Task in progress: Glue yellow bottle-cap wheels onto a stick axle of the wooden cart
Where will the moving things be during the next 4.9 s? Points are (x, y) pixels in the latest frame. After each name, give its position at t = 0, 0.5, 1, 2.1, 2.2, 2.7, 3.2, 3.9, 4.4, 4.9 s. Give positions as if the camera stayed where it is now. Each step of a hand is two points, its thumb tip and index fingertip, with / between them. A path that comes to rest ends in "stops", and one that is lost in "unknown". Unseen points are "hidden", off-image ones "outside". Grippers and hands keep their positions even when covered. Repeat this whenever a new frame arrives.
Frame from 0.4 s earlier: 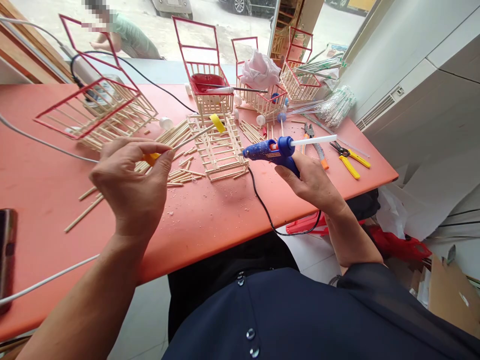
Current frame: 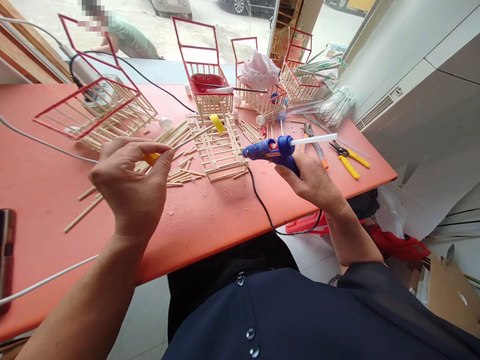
blue hot glue gun: (274, 150) (275, 149) (277, 149) (273, 148) (275, 148) (276, 148) (272, 150) (269, 150) (285, 135) (249, 148)
left hand: (171, 148)/(170, 147) (172, 148)/(170, 146) (172, 148)/(169, 146) (172, 148)/(169, 146) (172, 148)/(170, 147) (172, 147)/(170, 147) (172, 148)/(170, 147) (171, 148)/(170, 148) (169, 144)/(167, 143) (163, 143)/(160, 142)
right hand: (274, 166)/(283, 170) (275, 165)/(286, 170) (277, 165)/(287, 170) (274, 165)/(285, 170) (274, 164)/(284, 170) (277, 165)/(287, 171) (272, 166)/(278, 167) (270, 165)/(276, 167) (278, 156)/(274, 160) (249, 159)/(259, 171)

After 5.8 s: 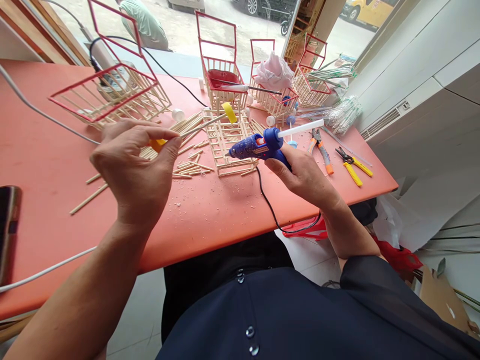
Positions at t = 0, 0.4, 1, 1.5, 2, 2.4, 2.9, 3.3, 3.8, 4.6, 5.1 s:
blue hot glue gun: (263, 146) (265, 146) (259, 146) (259, 146) (264, 146) (259, 147) (255, 150) (256, 151) (254, 162) (250, 183) (253, 179)
right hand: (261, 158)/(274, 167) (263, 159)/(276, 168) (259, 159)/(267, 166) (258, 159)/(265, 163) (264, 159)/(273, 166) (260, 160)/(261, 161) (257, 163)/(258, 163) (259, 165)/(262, 164) (260, 176)/(261, 170) (263, 185)/(253, 173) (266, 183)/(256, 170)

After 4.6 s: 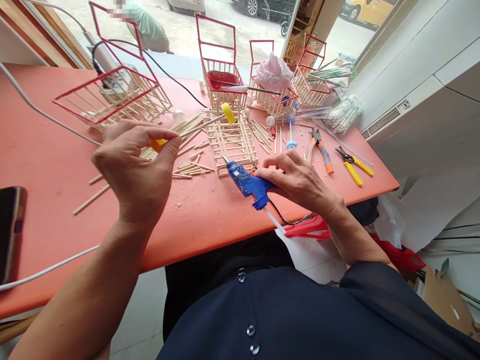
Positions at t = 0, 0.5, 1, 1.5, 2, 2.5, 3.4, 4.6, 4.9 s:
blue hot glue gun: (250, 183) (253, 179) (258, 163) (263, 152) (263, 153) (262, 153) (262, 154) (254, 155) (254, 155)
right hand: (263, 185)/(253, 173) (265, 183)/(256, 170) (266, 176)/(264, 166) (265, 165)/(263, 159) (266, 167)/(263, 158) (265, 167)/(259, 152) (264, 167)/(259, 153) (259, 169)/(258, 161) (258, 168)/(258, 160)

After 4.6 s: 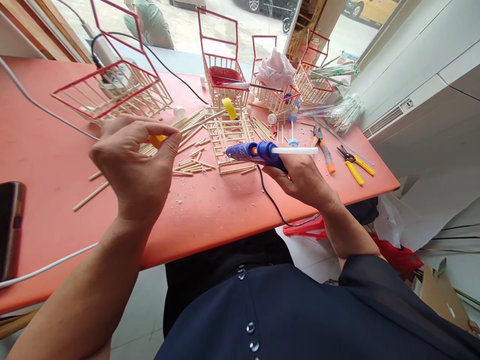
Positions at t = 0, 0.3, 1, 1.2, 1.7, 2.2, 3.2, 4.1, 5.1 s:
blue hot glue gun: (257, 153) (256, 153) (257, 160) (262, 162) (279, 155) (343, 134) (319, 155) (327, 158) (327, 158)
stick axle with yellow bottle-cap wheels: (195, 125) (195, 125) (195, 124) (195, 125) (193, 123) (196, 127) (217, 140) (234, 148) (236, 151)
left hand: (180, 131)/(179, 132) (180, 131)/(179, 131) (180, 131)/(179, 132) (179, 131)/(178, 131) (179, 130)/(175, 128) (185, 133)/(180, 127) (205, 142)/(201, 141) (220, 145)/(219, 151) (215, 162)/(210, 140)
right hand: (261, 167)/(260, 159) (260, 166)/(259, 158) (265, 172)/(265, 164) (271, 173)/(268, 163) (290, 166)/(288, 148) (332, 149)/(346, 135) (317, 163)/(326, 157) (266, 147)/(264, 137) (264, 148)/(260, 145)

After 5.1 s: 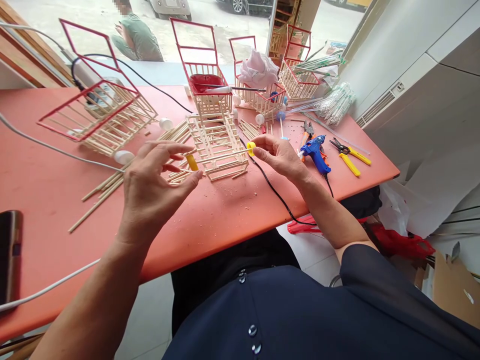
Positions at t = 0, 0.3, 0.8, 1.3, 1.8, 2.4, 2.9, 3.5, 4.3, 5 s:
left hand: (201, 170)/(194, 148) (200, 169)/(195, 155) (200, 169)/(196, 156) (201, 169)/(197, 156) (201, 169)/(197, 155) (199, 167)/(204, 158) (198, 167)/(208, 161) (202, 172)/(212, 165) stops
right hand: (249, 150)/(247, 147) (249, 150)/(248, 147) (250, 150)/(248, 148) (249, 151)/(248, 148) (249, 149)/(249, 148) (249, 148)/(246, 144) (248, 155)/(239, 153) (248, 158)/(237, 154) (246, 161)/(241, 157) (245, 163)/(240, 157)

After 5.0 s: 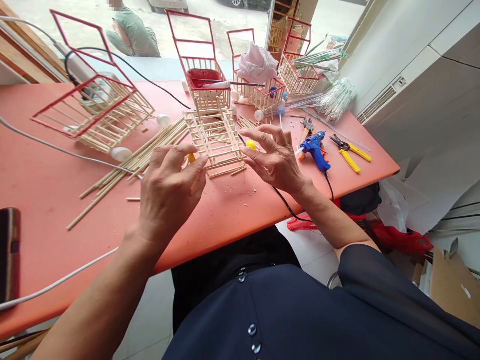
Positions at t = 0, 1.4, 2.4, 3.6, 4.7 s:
left hand: (202, 171)/(212, 158) (200, 168)/(203, 149) (202, 168)/(210, 159) (207, 165)/(212, 158) (208, 162)/(211, 157)
right hand: (245, 159)/(240, 153) (250, 157)/(248, 130) (246, 152)/(246, 138) (244, 147)/(240, 146) (244, 140)/(235, 142)

